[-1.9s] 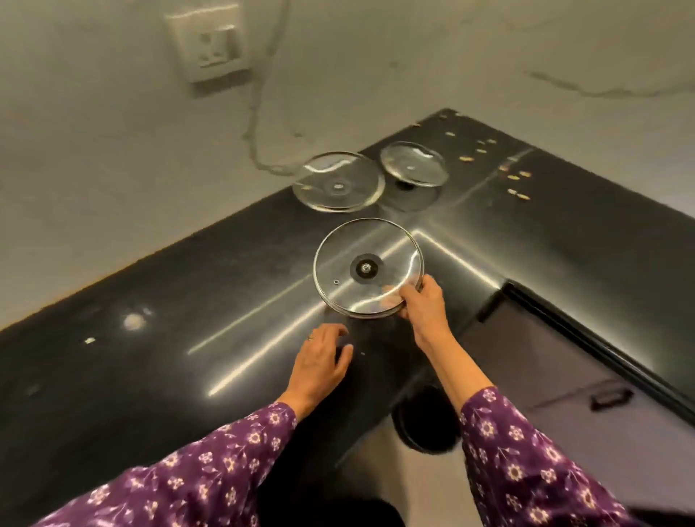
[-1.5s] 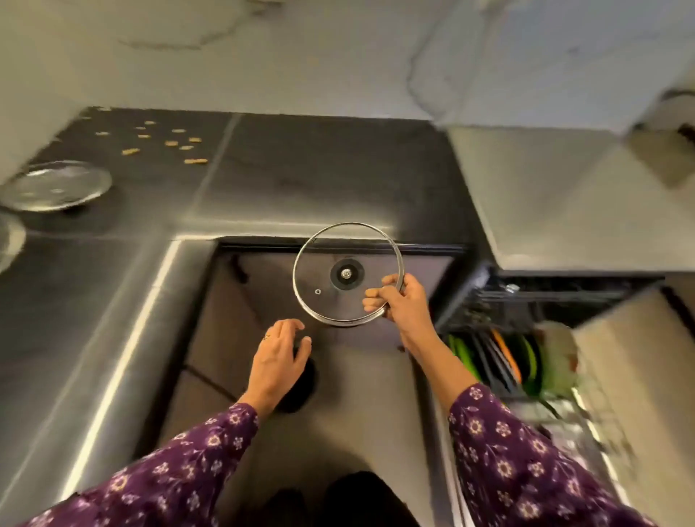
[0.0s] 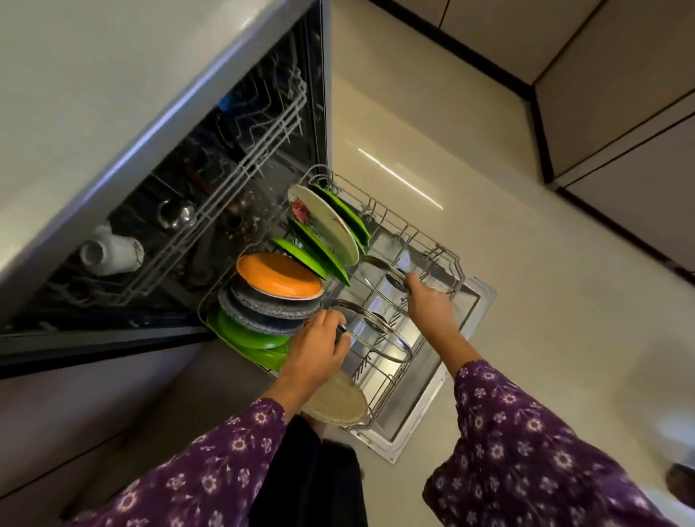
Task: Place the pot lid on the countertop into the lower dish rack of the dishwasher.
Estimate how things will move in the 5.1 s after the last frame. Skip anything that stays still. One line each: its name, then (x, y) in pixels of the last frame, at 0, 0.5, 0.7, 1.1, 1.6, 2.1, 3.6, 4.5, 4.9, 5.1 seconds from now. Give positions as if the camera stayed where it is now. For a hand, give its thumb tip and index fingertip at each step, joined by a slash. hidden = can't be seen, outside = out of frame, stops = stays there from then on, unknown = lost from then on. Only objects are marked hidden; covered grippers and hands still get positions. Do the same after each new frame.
medium glass pot lid with black knob: (388, 285) (375, 290) (372, 290) (383, 290) (388, 291) (387, 307) stops
left hand: (346, 331)/(342, 323) (338, 323)/(334, 318) (334, 325)/(331, 319) (328, 334)/(325, 327) (334, 334)/(332, 326) (332, 336)/(329, 329) outside unknown
right hand: (416, 294)/(410, 282) (399, 300)/(390, 282) (397, 297)/(388, 282) (406, 302)/(401, 283) (412, 297)/(407, 286) (409, 313)/(403, 300) outside unknown

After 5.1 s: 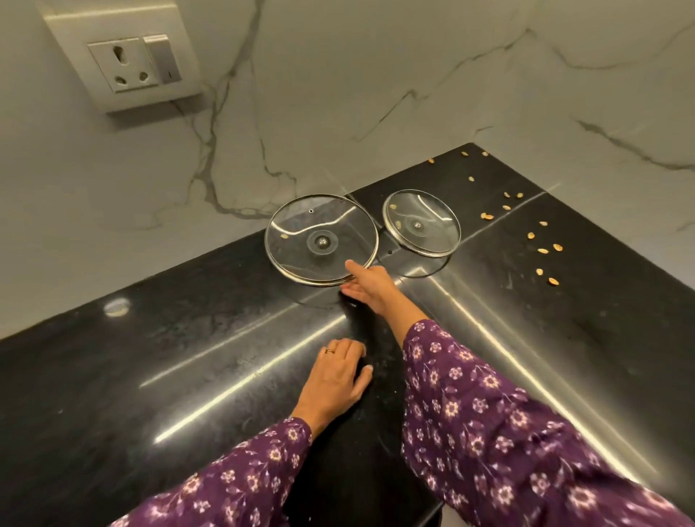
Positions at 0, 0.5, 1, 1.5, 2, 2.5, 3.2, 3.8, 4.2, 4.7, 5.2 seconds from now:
large glass pot lid with black knob: (321, 240) (345, 263) (692, 489) hidden hidden hidden outside outside outside outside outside
left hand: (369, 366)/(362, 359) (369, 369)/(361, 360) (450, 460)/(438, 450) outside outside outside outside outside outside outside outside
right hand: (344, 264)/(346, 273) (380, 292)/(384, 284) outside unknown

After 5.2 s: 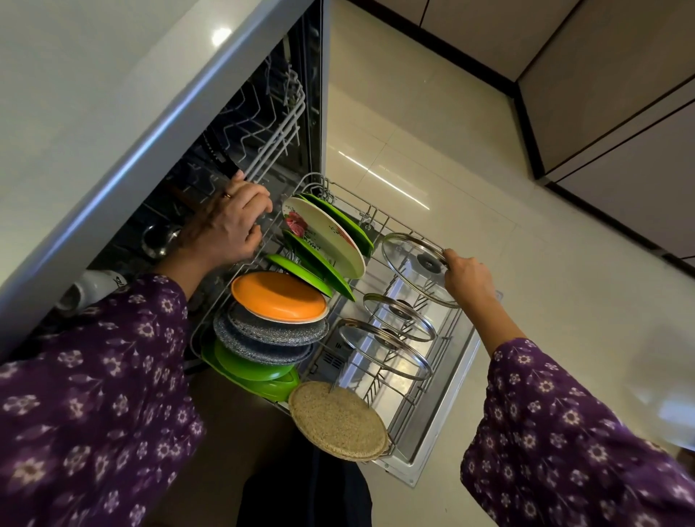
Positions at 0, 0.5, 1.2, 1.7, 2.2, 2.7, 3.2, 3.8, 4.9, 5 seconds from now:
large glass pot lid with black knob: (421, 269) (412, 287) stops
left hand: (253, 224)/(263, 209) (253, 224)/(264, 210) (259, 227)/(262, 210) (209, 392)/(202, 360) unknown
right hand: (452, 266)/(448, 257) (443, 295)/(438, 282) (453, 307)/(455, 265) (414, 389)/(407, 350) unknown

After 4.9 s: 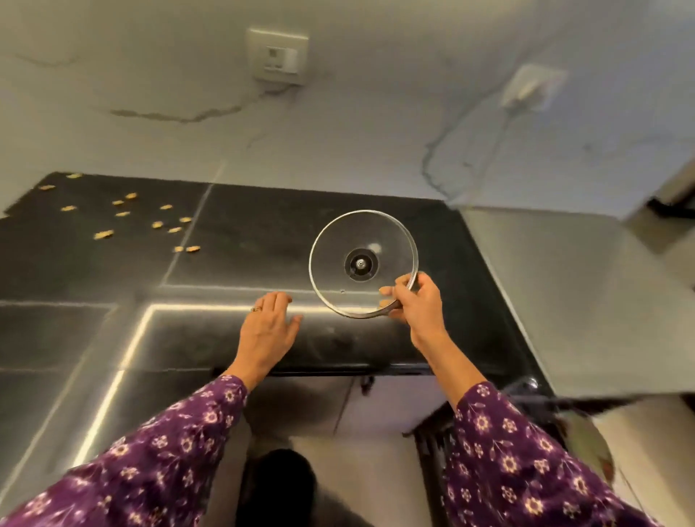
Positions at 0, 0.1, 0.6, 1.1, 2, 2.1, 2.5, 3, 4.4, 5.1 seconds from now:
small glass pot lid with black knob: (363, 264) (433, 285) outside outside outside outside outside outside outside outside
left hand: (297, 317)/(287, 309) (357, 325)/(346, 317) (622, 488)/(615, 463) outside/(692, 508) (634, 474)/(631, 461) (608, 491)/(605, 477) outside/(556, 522) outside outside outside
right hand: (391, 291)/(398, 285) (456, 316)/(466, 311) outside outside outside outside outside outside outside outside

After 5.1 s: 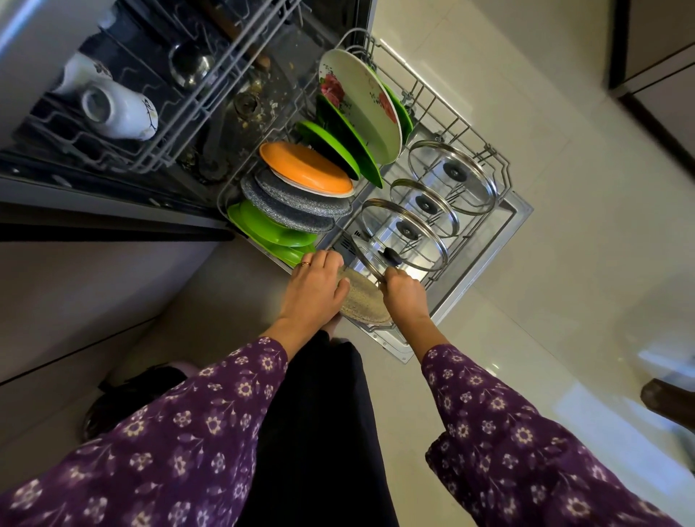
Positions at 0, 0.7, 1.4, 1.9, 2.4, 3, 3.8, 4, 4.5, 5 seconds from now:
small glass pot lid with black knob: (372, 256) (364, 267) (370, 267) (369, 262) (365, 261) (360, 261) stops
left hand: (343, 281)/(337, 269) (335, 278)/(330, 266) (337, 286)/(331, 275) (338, 284)/(332, 273) (330, 287)/(325, 275) (330, 287)/(325, 276) (329, 288)/(323, 277) (326, 286)/(321, 275) (326, 281)/(320, 271) (324, 289)/(319, 278)
right hand: (387, 282)/(389, 278) (380, 294)/(380, 282) (382, 293)/(382, 282) (379, 289)/(380, 282) (377, 285)/(377, 279) (368, 293)/(367, 279) (376, 294)/(368, 279) (378, 294)/(370, 278) (365, 282)/(371, 275) (366, 283)/(367, 284)

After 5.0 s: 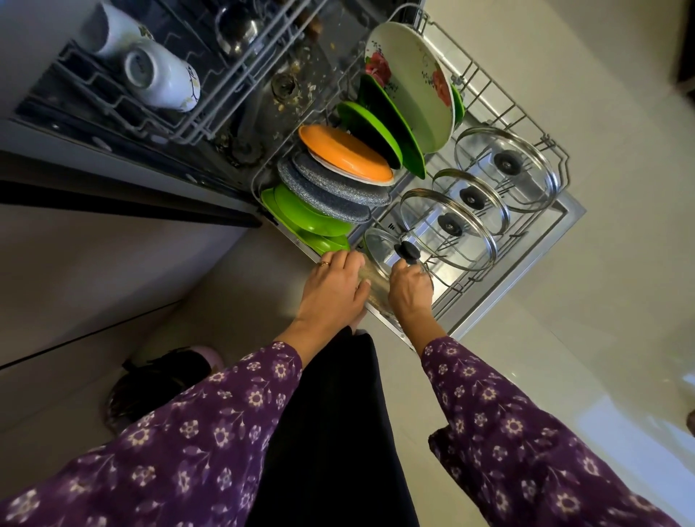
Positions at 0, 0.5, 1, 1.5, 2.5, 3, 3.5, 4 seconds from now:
small glass pot lid with black knob: (395, 256) (409, 264) (422, 256) (421, 261) (425, 254) stops
left hand: (364, 281)/(358, 269) (380, 289)/(374, 276) (383, 281)/(378, 269) (383, 278)/(379, 266) (396, 280)/(391, 268) (413, 305)/(409, 290) (445, 432)/(435, 404) outside
right hand: (404, 279)/(404, 279) (429, 290)/(425, 287) (439, 280)/(437, 272) (446, 289)/(440, 277) (454, 282)/(458, 263) (467, 317)/(469, 289) (491, 404)/(489, 364) (508, 502)/(510, 456)

